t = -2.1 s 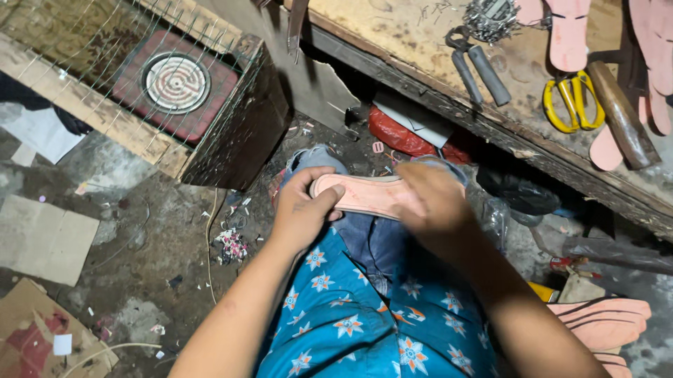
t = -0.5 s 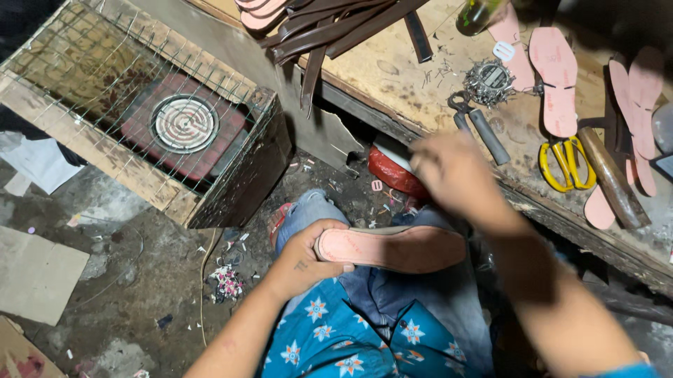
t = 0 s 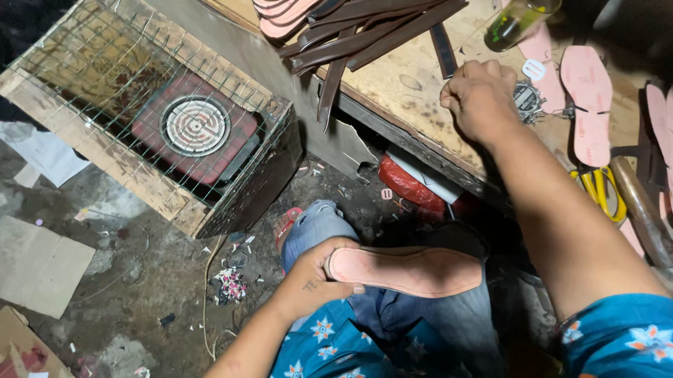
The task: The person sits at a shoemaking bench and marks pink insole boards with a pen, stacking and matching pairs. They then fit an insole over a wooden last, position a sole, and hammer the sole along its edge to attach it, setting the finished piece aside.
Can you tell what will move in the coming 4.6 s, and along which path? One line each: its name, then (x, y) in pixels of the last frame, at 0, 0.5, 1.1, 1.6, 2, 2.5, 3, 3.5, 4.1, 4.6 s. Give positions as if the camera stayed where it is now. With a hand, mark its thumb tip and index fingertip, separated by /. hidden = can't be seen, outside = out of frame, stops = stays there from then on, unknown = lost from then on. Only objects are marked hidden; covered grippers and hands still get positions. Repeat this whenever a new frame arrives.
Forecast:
wooden shoe last with pink insole: (404, 271) (395, 264) (416, 261) (418, 261) (418, 261) (416, 263) (415, 261) (402, 257) stops
hammer with wooden handle: (638, 205) (638, 205) (638, 205) (638, 205) (638, 205) (638, 205) (638, 205) (638, 205) (634, 177) (502, 247)
small metal nail: hidden hidden (351, 253) (350, 253) (349, 254) (346, 252) (344, 251) (341, 250) (333, 242) hidden
left hand: (358, 292)/(360, 252) (361, 282)/(365, 242) (371, 282)/(369, 242) (372, 281)/(370, 239) (371, 279)/(370, 240) (364, 272)/(368, 248) (362, 279)/(367, 241) (361, 280)/(363, 237) (357, 271)/(357, 230) (363, 272)/(362, 231)
right hand: (444, 102)/(445, 100) (388, 234)/(385, 222) (357, 253)/(361, 250) (357, 253)/(360, 248) (354, 251)/(358, 248) (341, 265)/(347, 262) (345, 269)/(345, 266) (382, 253)/(379, 224) (629, 191)/(666, 187) (486, 258)/(469, 249)

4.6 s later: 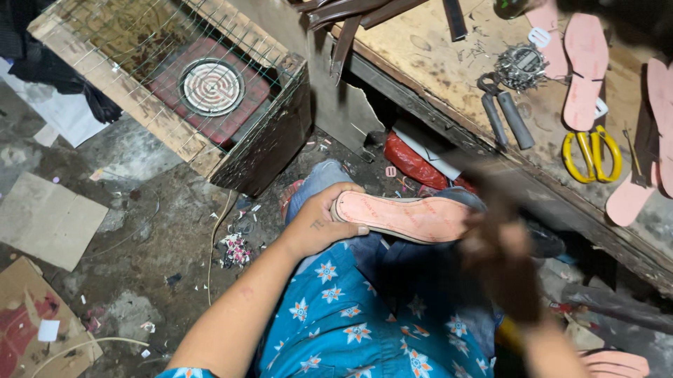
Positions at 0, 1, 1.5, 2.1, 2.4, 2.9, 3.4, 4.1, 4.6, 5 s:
wooden shoe last with pink insole: (405, 217) (406, 214) (399, 216) (413, 216) (422, 241) (416, 256) (418, 265) (378, 210) (375, 215) (377, 216)
hammer with wooden handle: (498, 205) (415, 240) (545, 211) (616, 181) (624, 192) stops
left hand: (365, 233)/(365, 195) (363, 232)/(365, 193) (351, 232)/(346, 197) (417, 244)/(431, 205) (376, 198)/(446, 226) (379, 203)/(445, 236) (404, 269)/(444, 245) (388, 237)/(397, 192) (409, 250)/(423, 224) (411, 253)/(423, 225)
right hand: (483, 223)/(467, 218) (402, 261)/(407, 245) (529, 242)/(555, 225) (548, 207)/(580, 191) (471, 223)/(481, 156) (453, 213)/(454, 187) (450, 220)/(451, 193) (432, 245)/(436, 220) (435, 251)/(434, 228) (503, 110)/(506, 107)

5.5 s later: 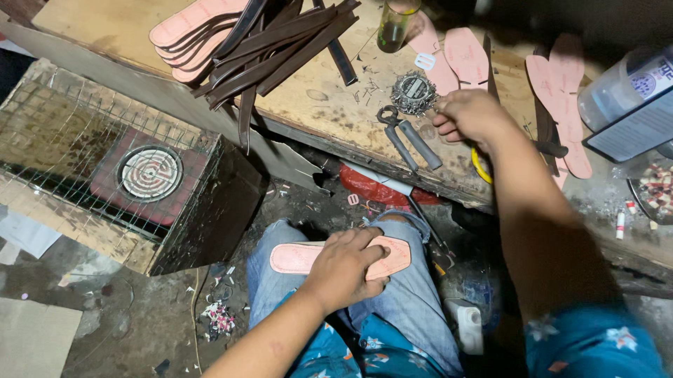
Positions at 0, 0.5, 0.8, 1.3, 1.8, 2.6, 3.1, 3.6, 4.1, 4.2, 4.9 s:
right hand: (441, 104)/(434, 108) (463, 108)/(457, 98) (463, 120)/(463, 113) (476, 97)/(472, 96) (444, 67)/(440, 51) (446, 87)/(445, 94) (432, 95)/(435, 104) (452, 90)/(449, 96) (461, 92)/(456, 94) (463, 89)/(456, 93) (469, 70)/(461, 66)

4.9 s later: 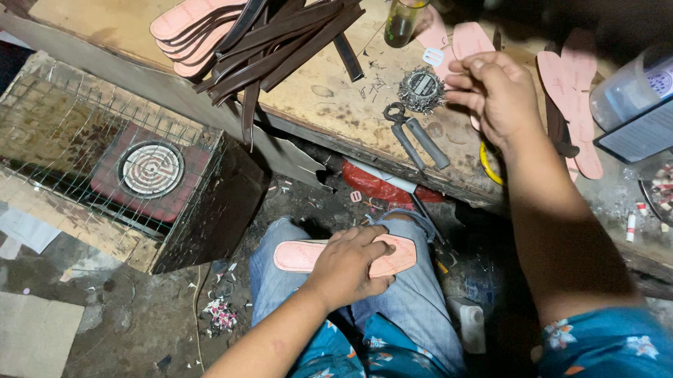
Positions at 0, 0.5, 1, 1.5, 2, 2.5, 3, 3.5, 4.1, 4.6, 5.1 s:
right hand: (478, 66)/(469, 61) (442, 106)/(446, 98) (461, 104)/(463, 100) (467, 102)/(470, 96) (448, 104)/(447, 99) (477, 96)/(482, 95) (474, 104)/(476, 96) (473, 103)/(475, 97) (495, 144)/(477, 138) (472, 171)/(476, 158) (440, 210)/(436, 206)

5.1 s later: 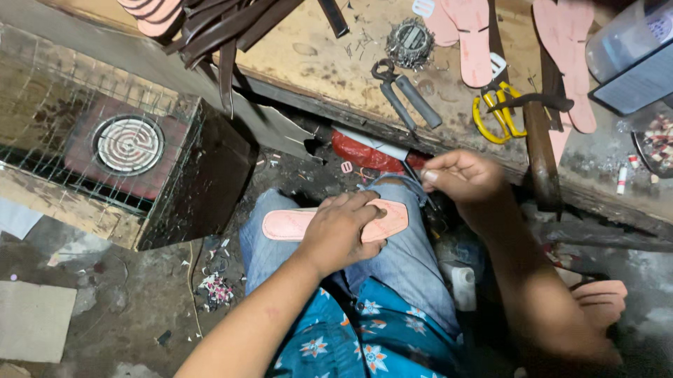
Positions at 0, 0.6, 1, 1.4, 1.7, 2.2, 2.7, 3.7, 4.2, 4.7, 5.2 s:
hammer with wooden handle: (540, 149) (540, 149) (540, 149) (540, 149) (540, 149) (541, 132) (444, 244) (443, 249) (465, 244) (457, 223) (462, 229)
right hand: (432, 174)/(427, 170) (390, 224)/(393, 218) (388, 223)/(391, 217) (384, 224)/(387, 224) (388, 223)/(386, 213) (523, 164)/(560, 131) (439, 268)/(447, 233) (442, 284)/(444, 250) (458, 279)/(464, 249) (450, 253)/(465, 209) (457, 250)/(462, 231)

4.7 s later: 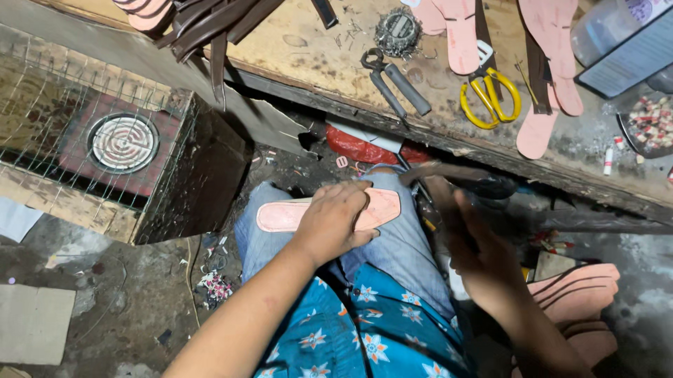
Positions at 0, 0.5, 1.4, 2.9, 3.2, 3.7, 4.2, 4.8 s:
hammer with wooden handle: (450, 210) (456, 217) (532, 119) stops
left hand: (373, 240)/(365, 203) (371, 232)/(368, 200) (375, 235)/(370, 186) (374, 238)/(371, 193) (373, 237)/(370, 191) (372, 236)/(369, 191) (372, 237)/(364, 198) (375, 235)/(370, 192)
right hand: (446, 241)/(459, 197) (452, 239)/(457, 220) (387, 211)/(379, 200) (382, 230)/(374, 217) (386, 225)/(379, 217) (382, 232)/(374, 218) (375, 233)/(375, 219) (386, 222)/(380, 207)

